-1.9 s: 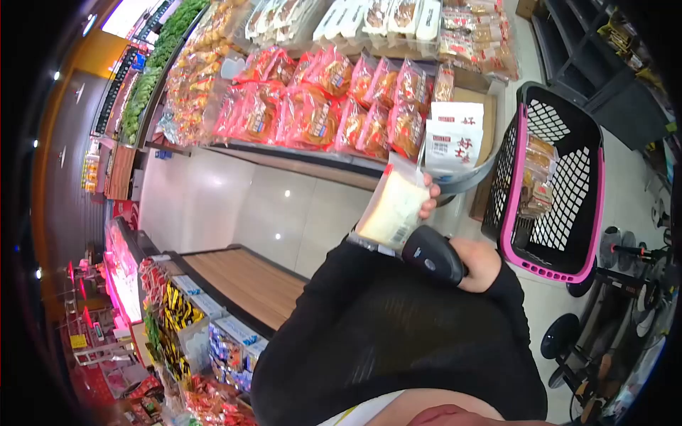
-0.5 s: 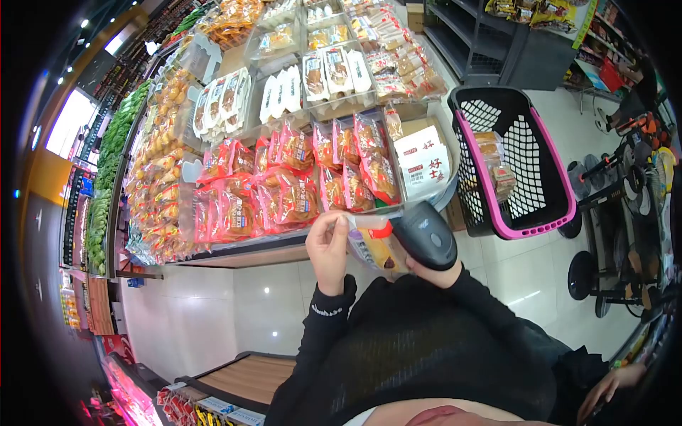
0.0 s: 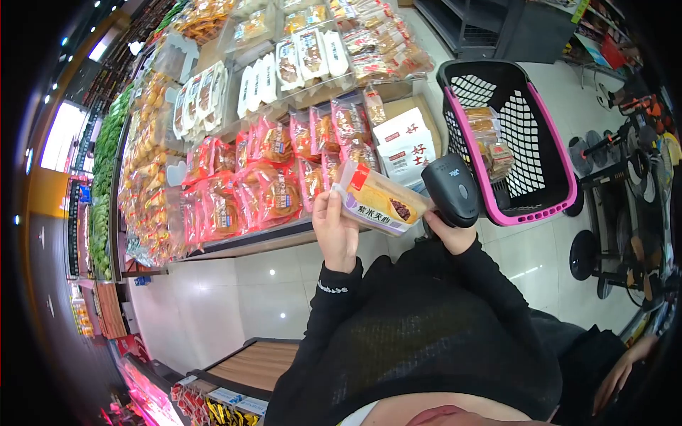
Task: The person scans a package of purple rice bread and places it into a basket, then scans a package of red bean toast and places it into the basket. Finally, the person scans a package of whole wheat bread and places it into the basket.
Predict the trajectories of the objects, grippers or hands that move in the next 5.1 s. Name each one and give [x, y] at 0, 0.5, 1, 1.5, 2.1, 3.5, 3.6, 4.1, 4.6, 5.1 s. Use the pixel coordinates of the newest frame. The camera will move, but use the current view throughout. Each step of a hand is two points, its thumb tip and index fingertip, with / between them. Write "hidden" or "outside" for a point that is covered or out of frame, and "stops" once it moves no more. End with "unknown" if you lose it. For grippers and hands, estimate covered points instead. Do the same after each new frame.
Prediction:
black handheld barcode scanner: [451, 191] [493, 145] [510, 148] [476, 130] [457, 79] [476, 83] [476, 86] [468, 90] [479, 98] [484, 130]
purple rice bread package: [380, 201] [447, 207] [464, 189] [453, 188] [385, 145] outside outside [373, 5] stops
left hand: [332, 195]/[336, 193] [412, 193]/[429, 187] [421, 178]/[437, 174] [418, 185]/[436, 182] [378, 156]/[387, 138] outside outside [370, 8]/outside [421, 56]/[425, 43] [460, 180]/[459, 168]
right hand: [428, 217]/[433, 195] [480, 181]/[480, 156] [499, 184]/[500, 158] [484, 167]/[470, 137] [446, 105]/[441, 96] [472, 106]/[464, 93] [471, 108]/[463, 95] [461, 105]/[457, 95] [476, 107]/[470, 109] [481, 139]/[474, 137]

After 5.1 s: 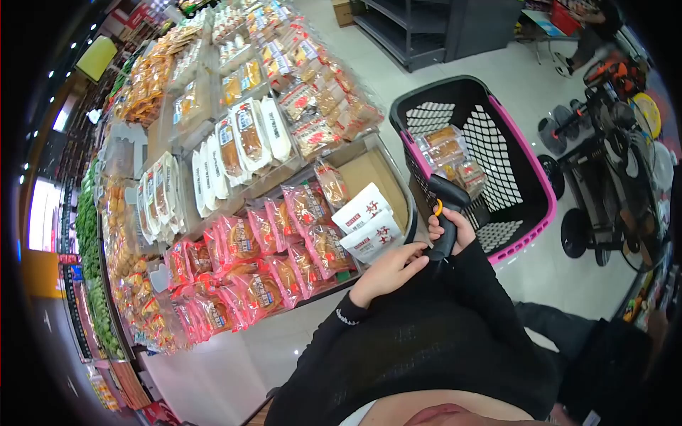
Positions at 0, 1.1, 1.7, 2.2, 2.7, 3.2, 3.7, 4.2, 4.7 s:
black handheld barcode scanner: [448, 198] [507, 210] [534, 223] [516, 233] [507, 228] [514, 219] [565, 211] [528, 252] [444, 315]
purple rice bread package: hidden [431, 184] [431, 184] [431, 184] [429, 188] [441, 180] [509, 186] [478, 243] [387, 302]
left hand: [427, 268]/[425, 249] [467, 260]/[463, 268] [486, 218]/[484, 211] [456, 186]/[452, 187] [448, 188]/[447, 188] [453, 184]/[450, 186] [512, 166]/[513, 164] [474, 229]/[480, 223] [373, 320]/[383, 298]
right hand: [445, 209]/[438, 209] [509, 239]/[508, 222] [532, 248]/[538, 233] [518, 250]/[521, 239] [509, 239]/[508, 231] [516, 234]/[516, 220] [555, 229]/[553, 212] [523, 283]/[516, 263] [445, 337]/[439, 321]

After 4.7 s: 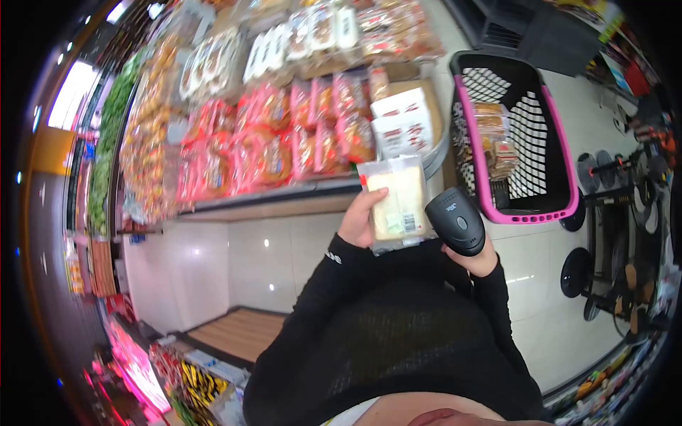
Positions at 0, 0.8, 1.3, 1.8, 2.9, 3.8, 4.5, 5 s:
black handheld barcode scanner: [455, 222] [362, 272] [345, 274] [358, 270] [498, 171] [516, 139] [477, 125] [459, 123]
purple rice bread package: [396, 202] [335, 233] [339, 230] [348, 251] [427, 223] [463, 168] [426, 168] [418, 166]
left hand: [384, 191]/[399, 180] [312, 231]/[327, 217] [304, 231]/[324, 218] [294, 236]/[328, 231] [400, 178]/[417, 188] [454, 147]/[465, 141] [399, 139]/[413, 130] [393, 144]/[405, 133]
right hand: [449, 250]/[448, 227] [374, 296]/[361, 269] [365, 281]/[352, 264] [346, 293]/[348, 266] [479, 202]/[480, 179] [500, 165]/[503, 145] [450, 154]/[460, 134] [432, 152]/[449, 128]

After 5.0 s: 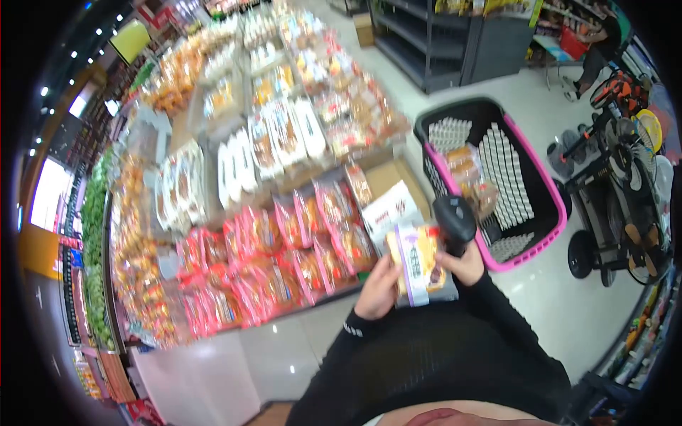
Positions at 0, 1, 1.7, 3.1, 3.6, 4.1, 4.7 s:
black handheld barcode scanner: [454, 220] [451, 193] [445, 170] [440, 159] [441, 161] [444, 173] [454, 240]
purple rice bread package: [422, 263] [310, 69] [318, 59] [321, 47] stops
left hand: [400, 265]/[406, 245] [304, 78]/[298, 71] [314, 61]/[312, 60] [328, 48]/[327, 49] [323, 59]/[321, 49] [358, 58]/[360, 52] [393, 232]/[406, 198]
right hand: [437, 258]/[444, 227] [456, 224]/[451, 194] [450, 191]/[442, 178] [442, 176]/[434, 166] [442, 178]/[435, 169] [448, 195]/[443, 185] [458, 265]/[456, 250]

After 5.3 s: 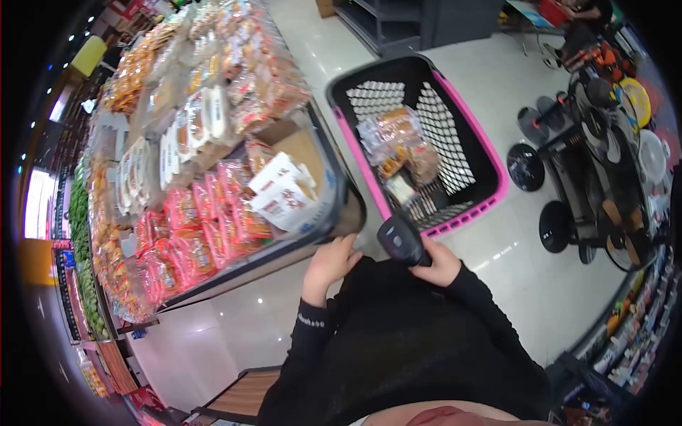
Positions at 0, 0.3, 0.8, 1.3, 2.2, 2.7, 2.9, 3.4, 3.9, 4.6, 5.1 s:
black handheld barcode scanner: [403, 241] [484, 234] [483, 229] [486, 229] [482, 241] [507, 237] [519, 228] [526, 234] [474, 262] [338, 361] [304, 385]
purple rice bread package: [400, 190] [400, 190] [400, 190] [400, 190] [395, 195] [418, 195] [443, 175] [469, 248] [426, 285] [297, 356] [267, 365]
left hand: [359, 255]/[354, 238] [428, 258]/[425, 242] [427, 177]/[427, 178] [409, 186]/[406, 188] [414, 200]/[413, 204] [421, 188]/[421, 188] [443, 170]/[444, 169] [440, 259]/[438, 250] [388, 301]/[402, 277] [274, 332]/[289, 348] [235, 339]/[248, 353]
right hand: [412, 267]/[413, 248] [478, 259]/[481, 244] [478, 250]/[481, 235] [477, 242]/[479, 231] [469, 248]/[466, 239] [499, 257]/[502, 240] [513, 252]/[511, 239] [521, 267]/[508, 248] [467, 293]/[462, 271] [347, 387]/[338, 365] [321, 400]/[304, 388]

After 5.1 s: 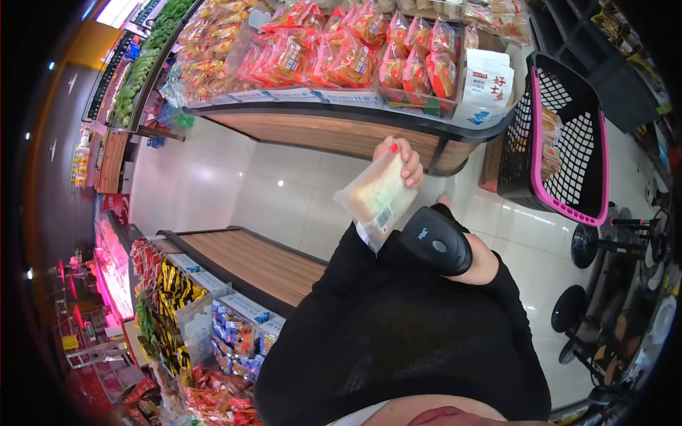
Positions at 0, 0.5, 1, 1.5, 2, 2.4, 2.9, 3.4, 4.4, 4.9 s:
black handheld barcode scanner: [436, 241] [432, 197] [526, 117] [540, 77] [557, 76] [532, 87] [506, 77] [497, 80] [547, 76] [541, 82]
purple rice bread package: [377, 199] [382, 164] [462, 95] [497, 68] [502, 52] [484, 72] [464, 58] [475, 57] outside outside
left hand: [390, 137]/[402, 160] [389, 107]/[404, 124] [434, 67]/[455, 68] [464, 45]/[472, 50] [470, 22]/[479, 28] [482, 34]/[486, 46] [426, 21]/[456, 41] [464, 55]/[471, 54] outside outside
right hand: [442, 272]/[432, 244] [445, 226]/[432, 202] [522, 140]/[513, 101] [537, 93]/[532, 77] [550, 90]/[547, 79] [537, 106]/[529, 82] [508, 100]/[502, 81] [501, 102]/[494, 78] [542, 84]/[542, 76] [534, 88]/[534, 79]

